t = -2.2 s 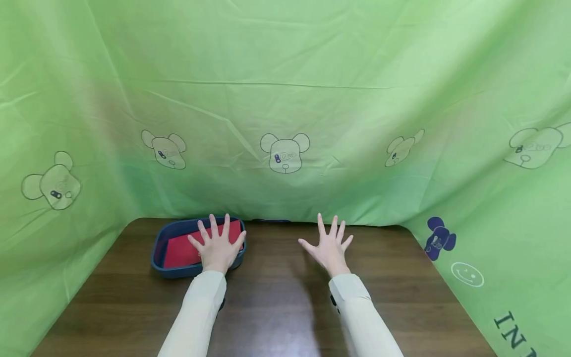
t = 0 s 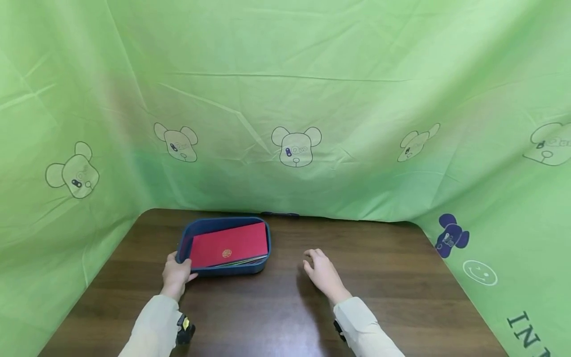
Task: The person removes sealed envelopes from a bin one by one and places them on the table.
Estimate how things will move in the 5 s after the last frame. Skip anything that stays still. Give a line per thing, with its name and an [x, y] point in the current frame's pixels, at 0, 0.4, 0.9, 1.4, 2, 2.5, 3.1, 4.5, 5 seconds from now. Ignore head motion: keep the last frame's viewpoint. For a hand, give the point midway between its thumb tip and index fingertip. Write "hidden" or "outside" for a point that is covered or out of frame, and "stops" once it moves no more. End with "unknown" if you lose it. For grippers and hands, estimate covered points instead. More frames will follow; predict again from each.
blue plastic bin: [224, 247] [246, 257] [260, 266] [275, 273] [277, 274] [277, 281] stops
red envelope: [229, 245] [250, 255] [264, 267] [277, 273] [278, 270] [279, 277] [282, 285] [398, 243] [406, 256]
dark blue envelope: hidden hidden hidden hidden [302, 288] [301, 297] [279, 262] [280, 281] [280, 281]
left hand: [186, 258] [207, 267] [222, 277] [236, 288] [238, 290] [236, 295] [234, 280] stops
right hand: [310, 261] [306, 262] [309, 261] [319, 262] [319, 254] [315, 254] [320, 271] [435, 274] [438, 289]

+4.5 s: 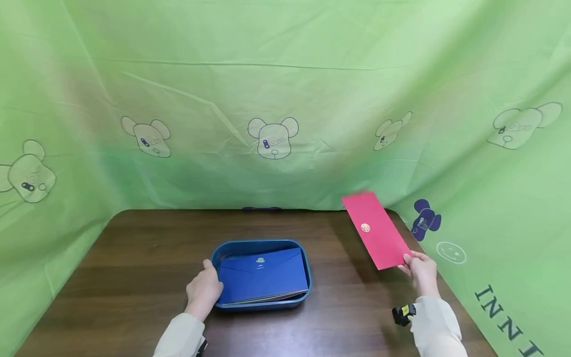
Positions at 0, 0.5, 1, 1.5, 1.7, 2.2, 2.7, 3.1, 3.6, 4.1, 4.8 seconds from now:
red envelope: [377, 230] [385, 243] [380, 242] [381, 241] stops
right hand: [411, 257] [414, 272] [410, 273] [414, 270] stops

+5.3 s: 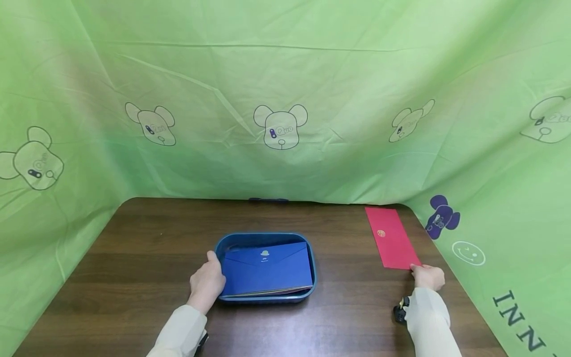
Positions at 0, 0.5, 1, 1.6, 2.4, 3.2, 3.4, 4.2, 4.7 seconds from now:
right hand: [426, 267] [425, 267] [422, 267] [423, 256] [329, 240] [299, 274] [308, 265] [309, 257] [306, 254]

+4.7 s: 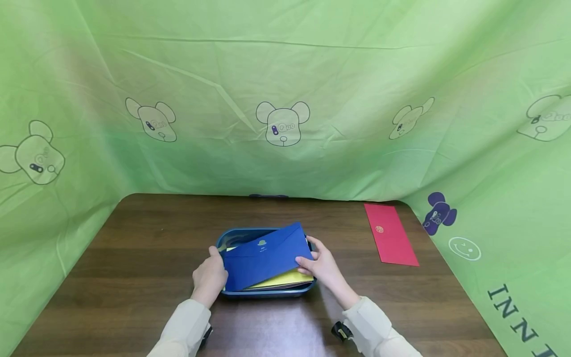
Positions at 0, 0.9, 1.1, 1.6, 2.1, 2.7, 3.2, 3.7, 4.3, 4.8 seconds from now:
dark blue envelope: [267, 256] [301, 244] [304, 248] [303, 248] [314, 242] [314, 241] [320, 230] [345, 225] [350, 231] [350, 232]
right hand: [307, 250] [343, 237] [345, 239] [325, 261] [337, 251] [338, 253] [346, 240] [368, 242] [374, 251] [372, 252]

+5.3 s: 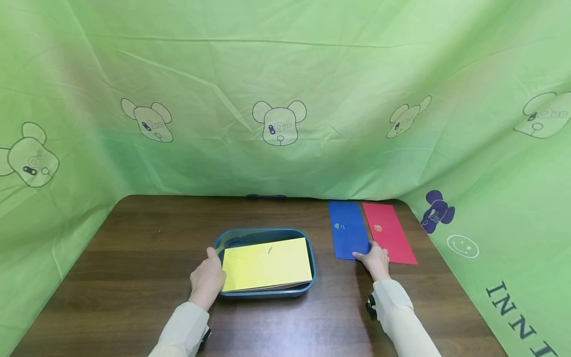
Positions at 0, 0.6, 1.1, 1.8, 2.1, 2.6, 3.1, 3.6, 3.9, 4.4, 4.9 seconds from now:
right hand: [371, 250] [369, 251] [370, 251] [370, 252] [371, 251] [363, 240] [322, 245] [312, 250] [311, 253] [309, 249] [302, 247]

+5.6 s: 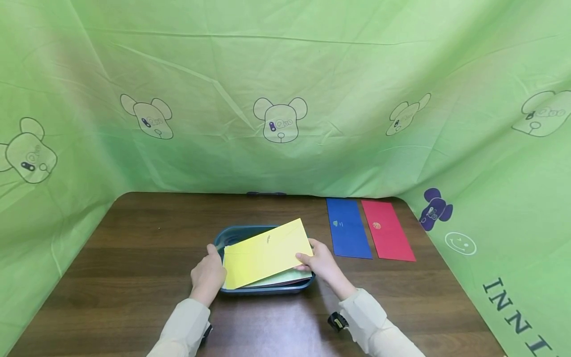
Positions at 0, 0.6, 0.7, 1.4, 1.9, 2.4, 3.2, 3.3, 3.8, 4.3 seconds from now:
yellow envelope: [269, 253] [275, 246] [276, 246] [309, 235] [356, 241] [386, 279] [402, 298] [408, 304] [419, 308] [419, 309]
right hand: [304, 252] [308, 249] [311, 248] [349, 238] [399, 248] [425, 268] [433, 287] [439, 285] [435, 283] [433, 286]

